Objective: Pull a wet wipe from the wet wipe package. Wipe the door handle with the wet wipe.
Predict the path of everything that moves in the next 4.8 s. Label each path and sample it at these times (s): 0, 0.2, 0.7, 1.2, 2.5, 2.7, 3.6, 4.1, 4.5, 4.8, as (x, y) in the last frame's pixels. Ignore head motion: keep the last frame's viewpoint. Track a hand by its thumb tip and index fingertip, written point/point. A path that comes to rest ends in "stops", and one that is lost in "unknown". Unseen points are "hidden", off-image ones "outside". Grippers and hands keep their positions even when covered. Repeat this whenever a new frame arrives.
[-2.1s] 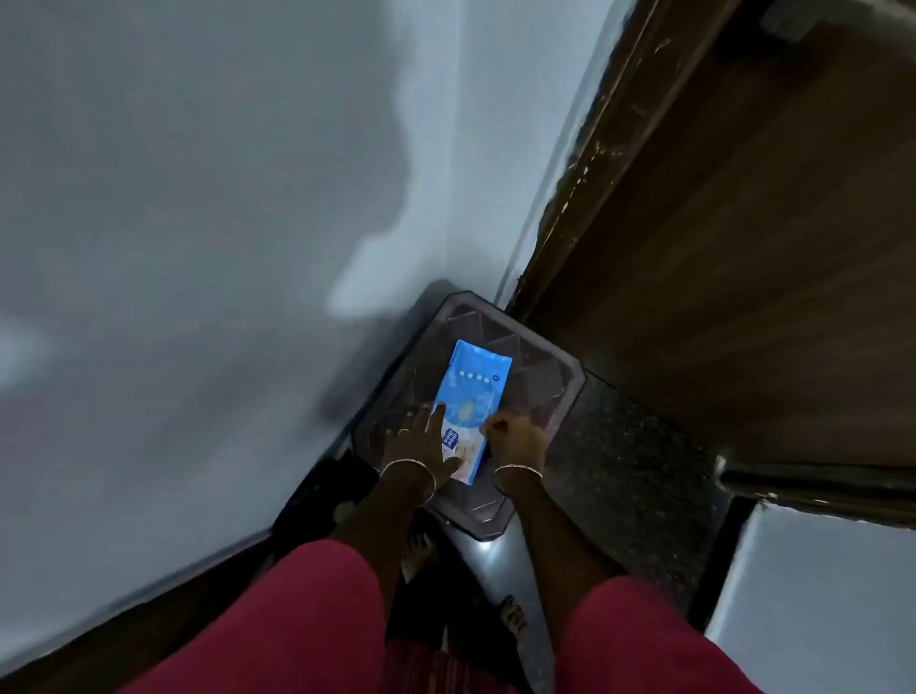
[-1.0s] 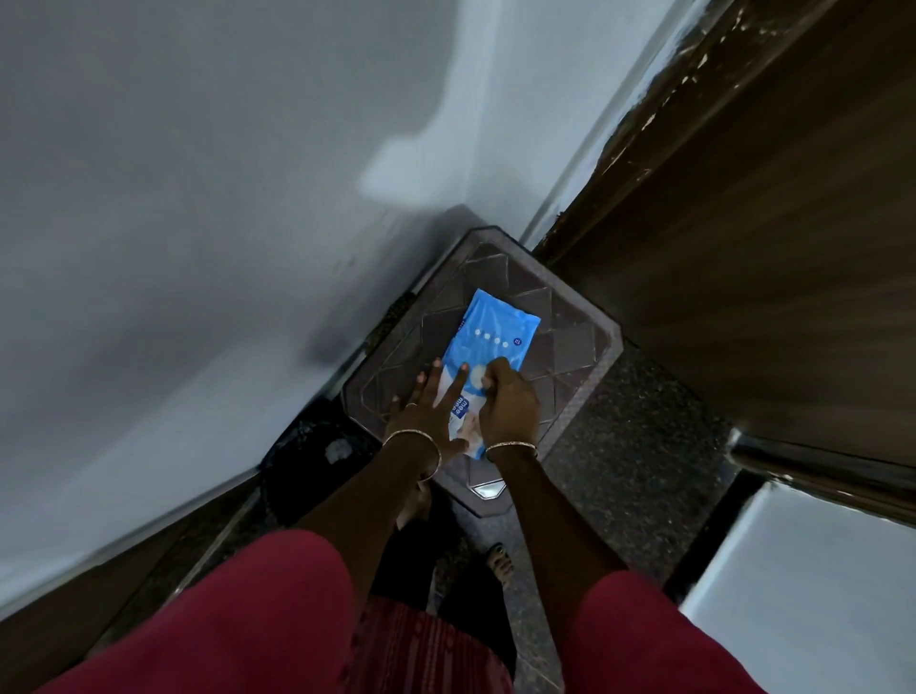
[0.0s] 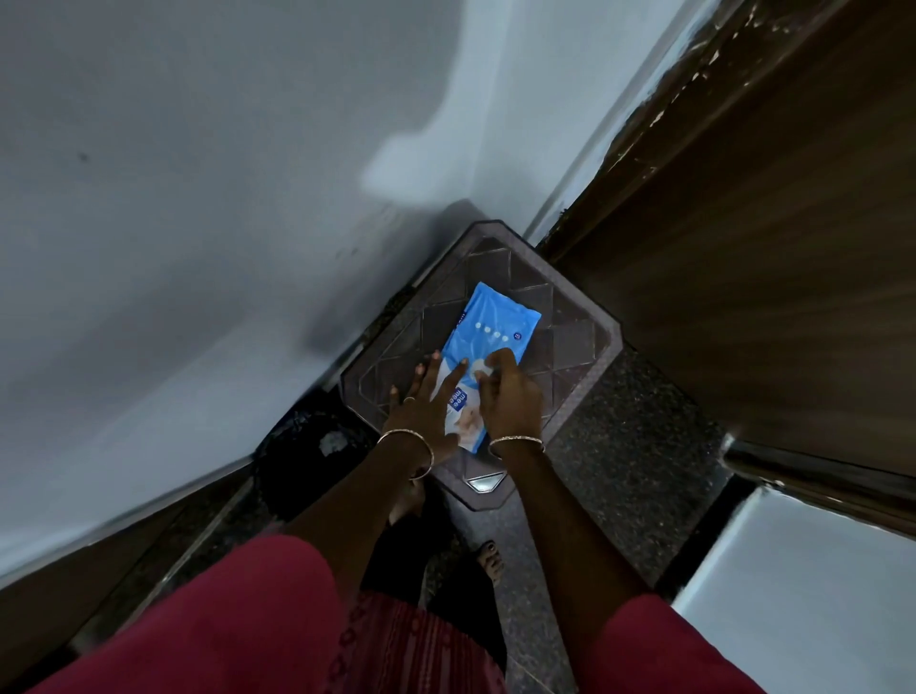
white wet wipe: (479, 369) (478, 370) (488, 373) (484, 370) (554, 359) (582, 370) outside outside outside outside
left hand: (464, 433)/(464, 359) (462, 434)/(464, 362) (457, 435)/(464, 363) (452, 439)/(463, 362) (474, 399)/(474, 341) (539, 362)/(557, 356) outside outside outside outside
right hand: (483, 371)/(490, 362) (493, 371)/(493, 368) (503, 381)/(513, 373) (500, 360)/(501, 363) (587, 366)/(575, 357) (615, 368)/(599, 353) outside outside outside outside

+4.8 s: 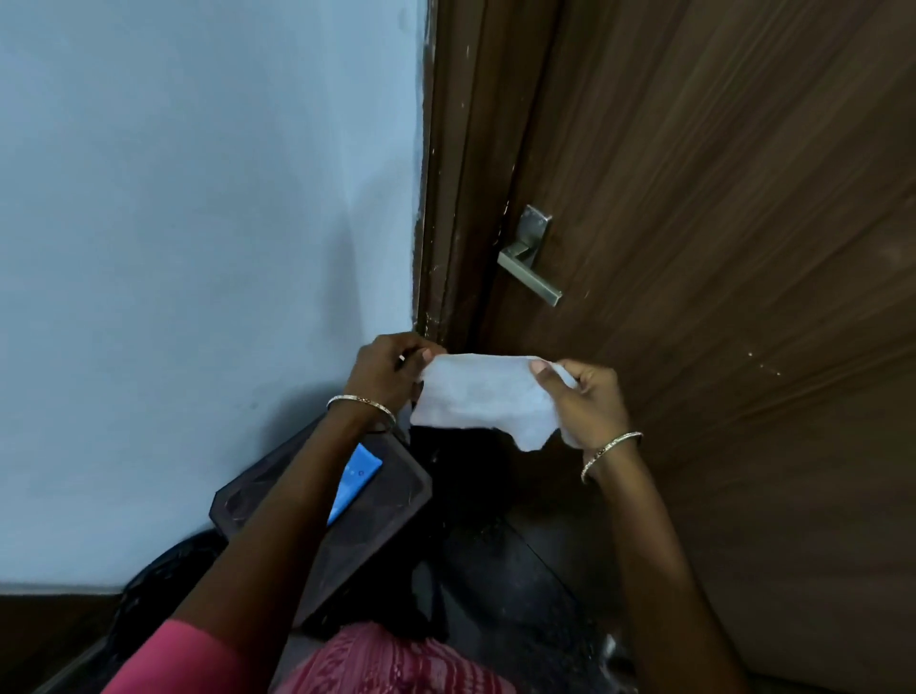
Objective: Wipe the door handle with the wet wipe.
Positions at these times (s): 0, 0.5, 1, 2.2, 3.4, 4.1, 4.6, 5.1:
white wet wipe: (487, 395) (504, 342) (559, 257) (511, 260) (536, 203) (516, 198) stops
left hand: (425, 351)/(440, 355) (498, 277)/(517, 278) (474, 279)/(486, 278) (479, 286)/(494, 285) (512, 276)/(523, 270) (508, 284)/(523, 275) stops
right hand: (532, 363)/(539, 397) (537, 287)/(519, 291) (562, 242)/(567, 234) (516, 285)/(513, 256) (547, 225)/(543, 203) (528, 219)/(523, 198) (536, 219)/(531, 205) (527, 225)/(522, 204)

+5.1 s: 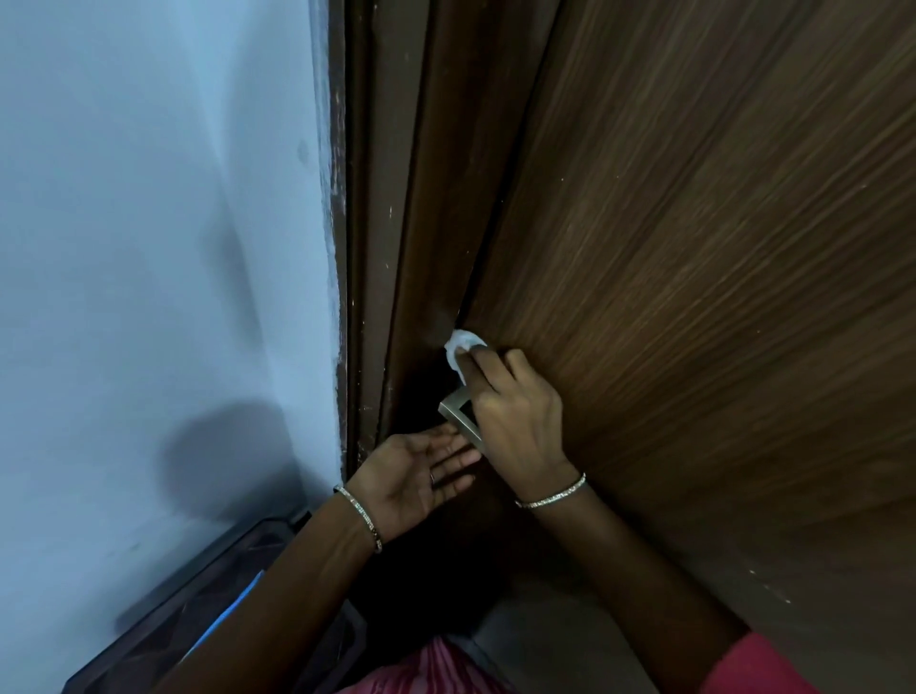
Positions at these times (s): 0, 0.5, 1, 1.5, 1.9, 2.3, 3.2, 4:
white wet wipe: (461, 348) (455, 349) (461, 360) (456, 381) (463, 406) (485, 361) (471, 361) (454, 383)
left hand: (452, 441)/(465, 428) (450, 444)/(463, 432) (448, 445)/(465, 427) (430, 442)/(454, 437) (471, 417)/(459, 381) (470, 355)/(465, 342) (461, 365)/(459, 390) (440, 394)/(437, 406)
right hand: (476, 375)/(470, 350) (467, 385)/(454, 360) (477, 403)/(461, 374) (473, 419)/(453, 397) (478, 424)/(459, 391) (499, 462)/(495, 435) stops

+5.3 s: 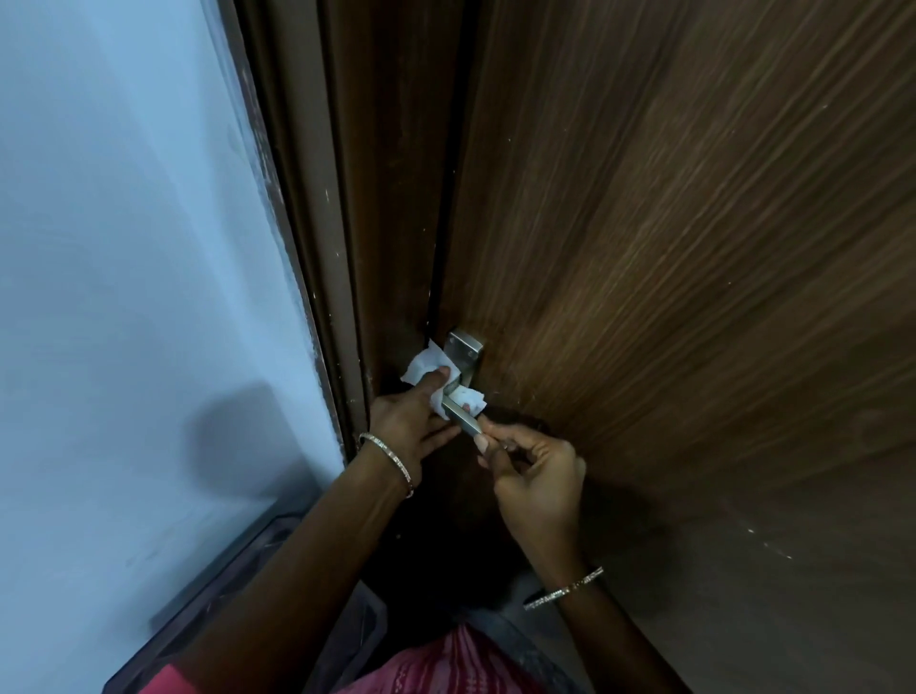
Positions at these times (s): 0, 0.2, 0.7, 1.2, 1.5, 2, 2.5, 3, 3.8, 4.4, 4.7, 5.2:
white wet wipe: (438, 378) (439, 380) (444, 386) (450, 388) (451, 387) (425, 380) (418, 374) (439, 360) (444, 419) (420, 384) (424, 402) (429, 368)
left hand: (450, 373)/(450, 389) (454, 368)/(453, 383) (462, 381)/(457, 390) (453, 377)/(467, 395) (441, 366)/(461, 388) (448, 375)/(440, 382) (433, 384)/(432, 385) (438, 373)/(442, 353) (428, 405)/(442, 402) (417, 375)/(435, 384) (426, 386)/(434, 395) (429, 377)/(444, 383)

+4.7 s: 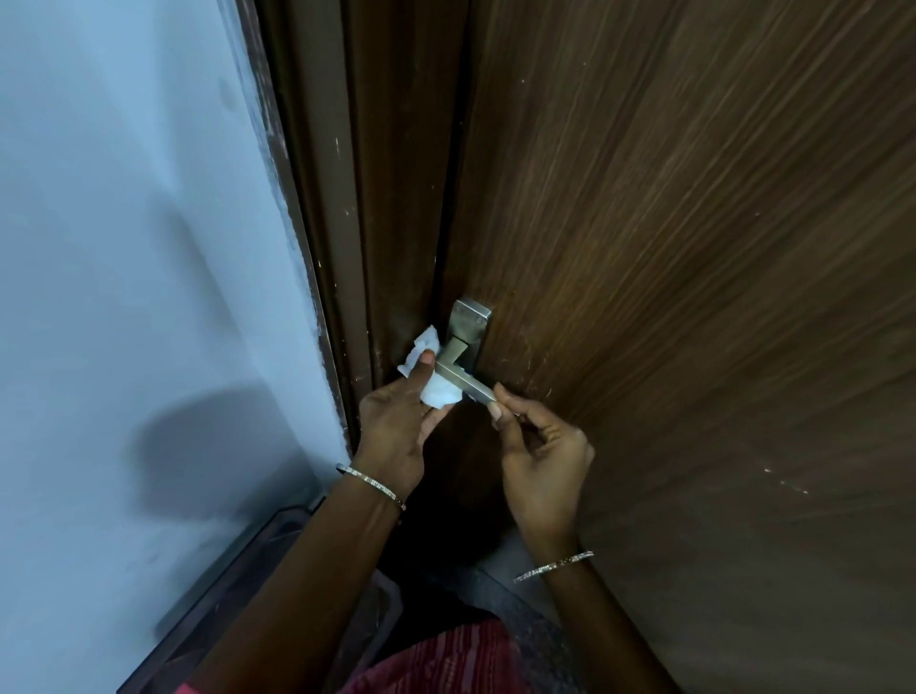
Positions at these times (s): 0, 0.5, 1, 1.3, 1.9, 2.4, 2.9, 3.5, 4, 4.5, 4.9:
white wet wipe: (432, 373) (436, 338) (474, 295) (443, 321) (446, 331) (440, 377) (446, 373) (458, 395) (507, 416) (478, 387) (436, 351)
left hand: (433, 358)/(441, 366) (437, 346)/(451, 353) (460, 324)/(462, 299) (442, 331)/(444, 339) (438, 330)/(443, 356) (442, 376)/(446, 368) (457, 376)/(453, 365) (449, 392)/(461, 377) (501, 434)/(524, 414) (410, 396)/(430, 366) (407, 397)/(428, 345)
right hand: (499, 408)/(498, 388) (499, 407)/(498, 386) (500, 407)/(496, 387) (500, 408)/(497, 388) (499, 408)/(496, 388) (501, 409)/(498, 387) (503, 409)/(498, 390) (502, 410)/(498, 393) (527, 412)/(512, 391) (495, 422)/(491, 375) (454, 391)/(442, 357)

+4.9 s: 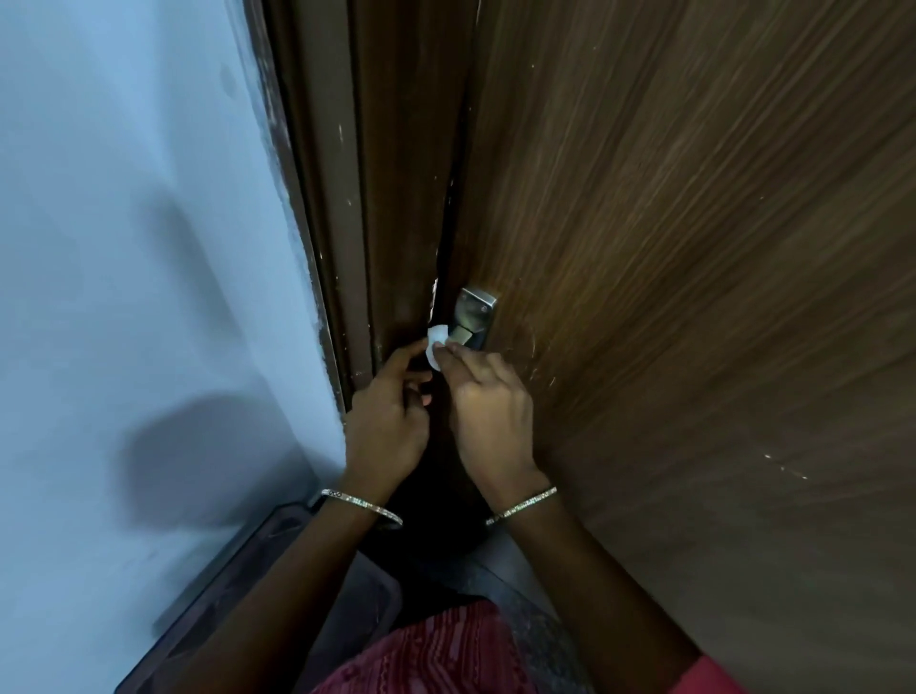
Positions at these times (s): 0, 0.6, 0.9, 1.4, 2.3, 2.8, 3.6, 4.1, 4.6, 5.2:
white wet wipe: (438, 345) (460, 358) (502, 392) (447, 389) (428, 347) (477, 374) (481, 351) (477, 350) (495, 327) (447, 302)
left hand: (409, 391)/(430, 338) (415, 386)/(440, 351) (430, 361)/(443, 348) (464, 347)/(448, 352) (455, 354)/(443, 358) (455, 353)/(445, 355) (458, 346)/(452, 369) (456, 345)/(451, 372) (453, 345)/(448, 370) (444, 349)/(443, 368)
right hand: (456, 385)/(443, 351) (474, 385)/(461, 357) (523, 404)/(510, 383) (451, 382)/(452, 373) (450, 382)/(451, 365) (479, 365)/(481, 364) (485, 347)/(485, 339) (482, 346)/(477, 339) (483, 351)/(494, 319) (464, 344)/(458, 317)

